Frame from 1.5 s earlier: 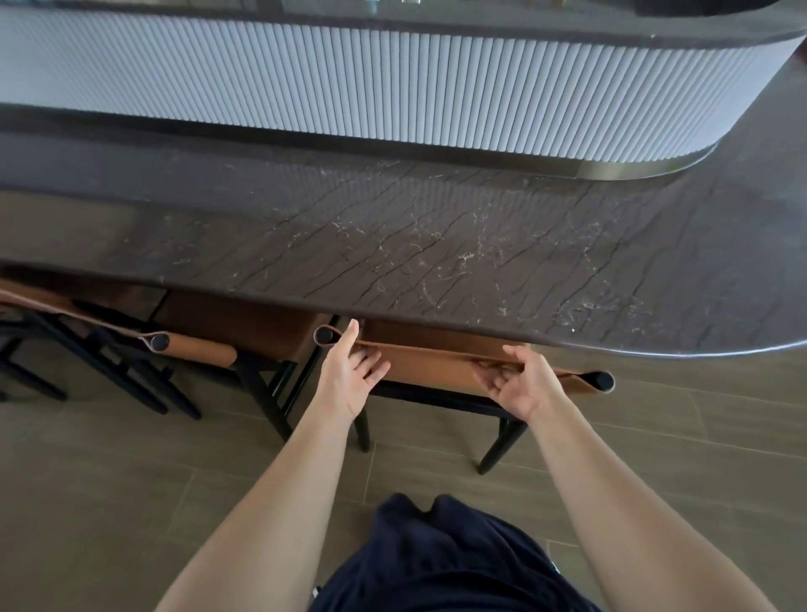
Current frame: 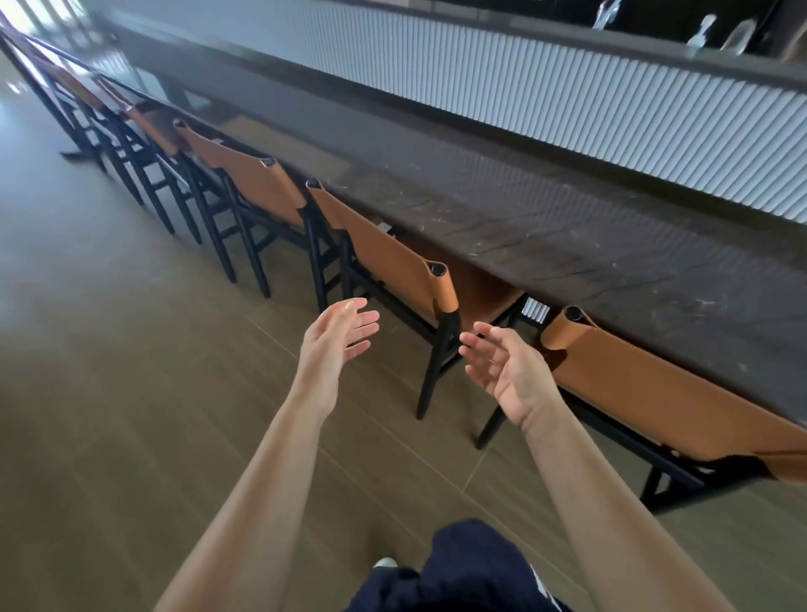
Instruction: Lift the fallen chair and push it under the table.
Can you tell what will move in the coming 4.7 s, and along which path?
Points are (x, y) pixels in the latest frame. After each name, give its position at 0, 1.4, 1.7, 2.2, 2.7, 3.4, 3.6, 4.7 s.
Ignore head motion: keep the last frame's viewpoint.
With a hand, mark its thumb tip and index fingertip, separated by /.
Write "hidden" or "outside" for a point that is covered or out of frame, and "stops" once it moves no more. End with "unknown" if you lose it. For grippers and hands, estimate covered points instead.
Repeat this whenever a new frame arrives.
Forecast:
tan leather chair with black frame: (385, 261) (383, 252) (385, 257) (408, 266) (413, 267) (410, 259) stops
left hand: (349, 307)/(366, 302) (364, 210)/(361, 217) (365, 210)/(360, 216) (371, 221)/(372, 223) (378, 220)/(377, 219) (371, 213)/(368, 213) (355, 207)/(355, 204) (184, 165)/(188, 163)
right hand: (492, 331)/(473, 327) (411, 249)/(401, 256) (418, 253)/(411, 255) (451, 265)/(456, 261) (457, 264)/(462, 262) (446, 251)/(437, 258) (426, 240)/(418, 242) (249, 178)/(244, 183)

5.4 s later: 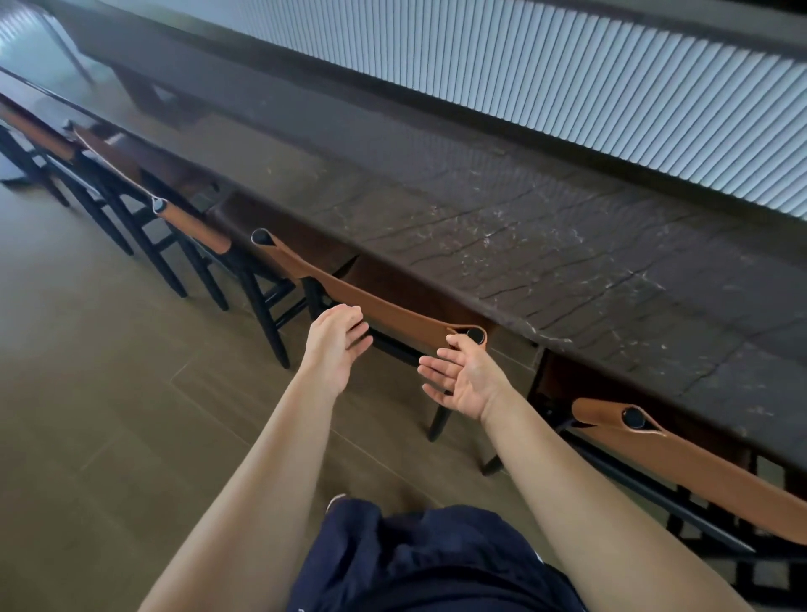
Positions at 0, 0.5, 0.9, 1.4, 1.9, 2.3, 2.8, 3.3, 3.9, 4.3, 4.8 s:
tan leather chair with black frame: (375, 309) (378, 310) (380, 313) (405, 321) (404, 313) stops
left hand: (357, 311)/(352, 308) (338, 266)/(339, 271) (332, 275)/(337, 269) (358, 280)/(360, 271) (358, 266)/(362, 263) (328, 271)/(337, 271) (231, 314)/(245, 311) (53, 268)/(78, 266) (11, 186)/(41, 197) (69, 151)/(86, 166) (109, 148)/(120, 160)
right hand: (444, 340)/(432, 352) (429, 303)/(424, 316) (430, 330)/(441, 323) (463, 339)/(473, 336) (462, 326)/(467, 327) (448, 310)/(433, 320) (371, 333)/(348, 341) (194, 286)/(184, 296) (115, 220)/(118, 238) (128, 188)/(151, 218) (158, 191)/(171, 203)

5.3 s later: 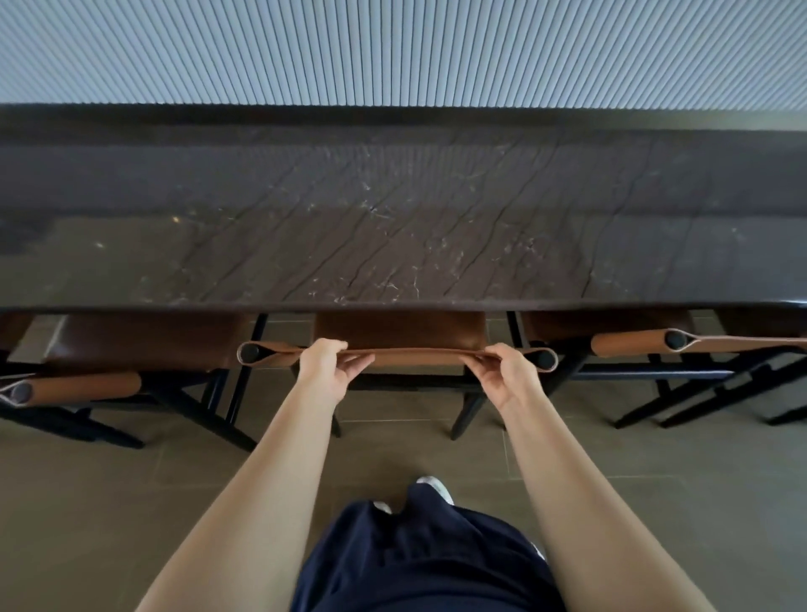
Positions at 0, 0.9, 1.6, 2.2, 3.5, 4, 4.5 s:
tan leather chair with black frame: (401, 357) (416, 350) (430, 348) stops
tan leather chair with black frame: (44, 390) (44, 390) (44, 390) (44, 390) (2, 389) (62, 388) (115, 362)
left hand: (348, 350)/(344, 338) (360, 346)/(356, 346) (128, 516)/(142, 499) outside outside outside outside
right hand: (482, 351)/(484, 343) (504, 333)/(484, 344) (319, 465)/(299, 463) (90, 490)/(74, 503) outside/(27, 382) (68, 390)/(90, 374) (140, 351)/(145, 344)

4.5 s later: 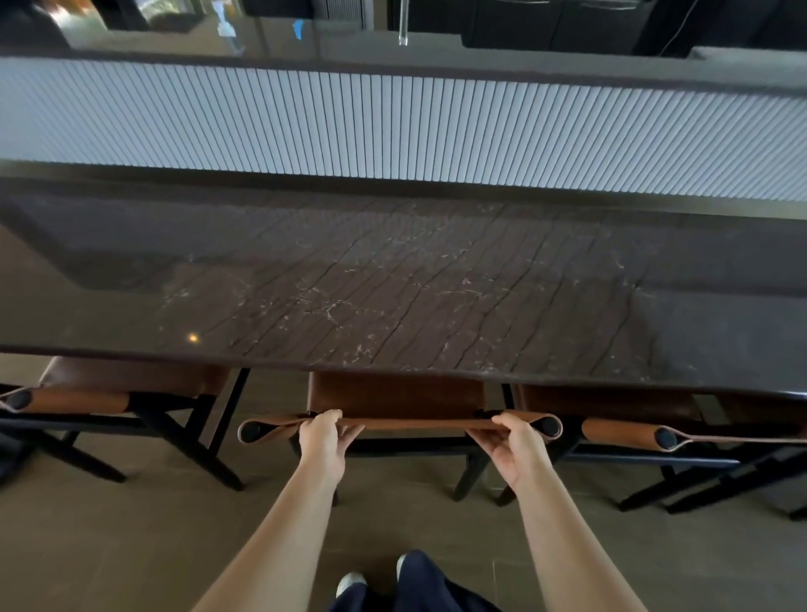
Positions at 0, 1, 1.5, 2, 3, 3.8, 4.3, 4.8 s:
tan leather chair with black frame: (403, 424) (381, 417) (383, 426) (380, 419) (387, 415) stops
tan leather chair with black frame: (38, 401) (38, 401) (38, 401) (38, 401) (38, 401) (38, 401) (38, 401) outside
left hand: (343, 416)/(333, 409) (313, 399)/(315, 395) (313, 427)/(303, 413) (311, 411)/(299, 402) (155, 453)/(171, 442) outside outside outside
right hand: (491, 423)/(493, 415) (462, 411)/(461, 415) (462, 426)/(464, 422) (458, 419)/(458, 418) (301, 436)/(286, 445) (16, 425)/(5, 448) outside outside

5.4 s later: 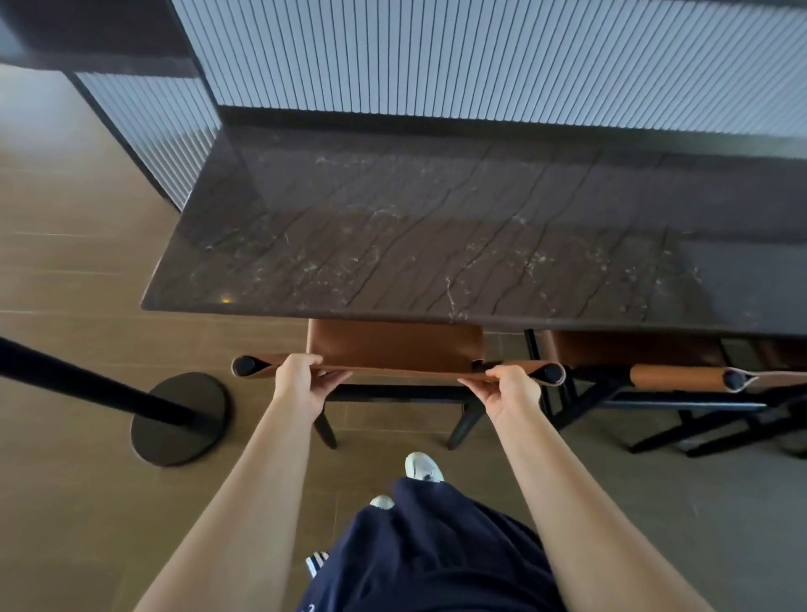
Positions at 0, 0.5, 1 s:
tan leather chair with black frame: (401, 372) (421, 363) (424, 364)
left hand: (324, 363)/(326, 356) (352, 346)/(351, 339) (349, 351)/(350, 346)
right hand: (482, 380)/(490, 367) (506, 359)/(511, 352) (503, 362)/(513, 353)

